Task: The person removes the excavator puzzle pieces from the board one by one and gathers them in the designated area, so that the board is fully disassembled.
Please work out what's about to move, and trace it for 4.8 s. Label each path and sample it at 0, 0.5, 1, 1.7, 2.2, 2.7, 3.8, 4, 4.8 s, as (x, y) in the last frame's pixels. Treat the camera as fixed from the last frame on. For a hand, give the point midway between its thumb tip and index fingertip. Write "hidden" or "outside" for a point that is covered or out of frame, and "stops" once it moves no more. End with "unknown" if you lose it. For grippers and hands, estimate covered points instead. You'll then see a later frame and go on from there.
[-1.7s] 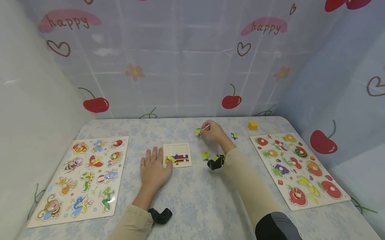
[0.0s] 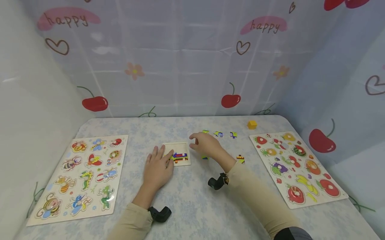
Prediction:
purple and red striped puzzle piece: (184, 157) (183, 157) (183, 156) (183, 156) (182, 155) (183, 155) (218, 142) (227, 142) (234, 145)
right hand: (191, 143) (187, 157) (186, 158) (185, 156) (184, 154) (185, 154) (221, 142) (230, 142) (237, 145)

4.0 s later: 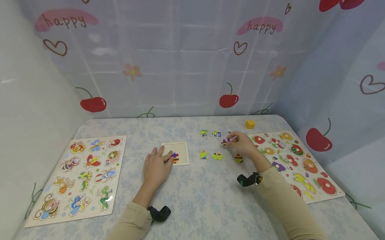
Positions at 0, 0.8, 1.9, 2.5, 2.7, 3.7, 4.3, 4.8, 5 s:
purple and red striped puzzle piece: (226, 142) (232, 145) hidden (232, 147) stops
purple, red and green puzzle piece: (176, 158) (176, 158) (176, 158) (176, 158) (175, 158) (176, 155) (203, 141) (218, 140) (218, 140)
left hand: (174, 154) (174, 154) (167, 153) stops
right hand: (228, 141) (235, 145) (212, 145) (183, 152) (178, 157) (175, 155) (202, 142) (218, 141) (218, 141)

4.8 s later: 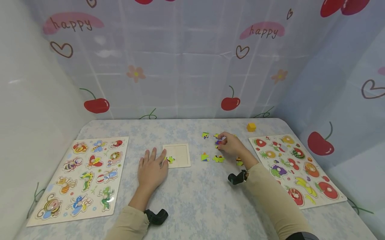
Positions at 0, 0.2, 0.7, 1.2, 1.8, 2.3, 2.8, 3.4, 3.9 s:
green and orange puzzle piece: (171, 160) (171, 160) (171, 160) (171, 160) (171, 160) (169, 160) (168, 158) (195, 143) (201, 142)
right hand: (220, 143) (219, 143) (218, 144) (200, 146) (177, 154) (171, 161) (172, 159) (198, 143) (204, 143)

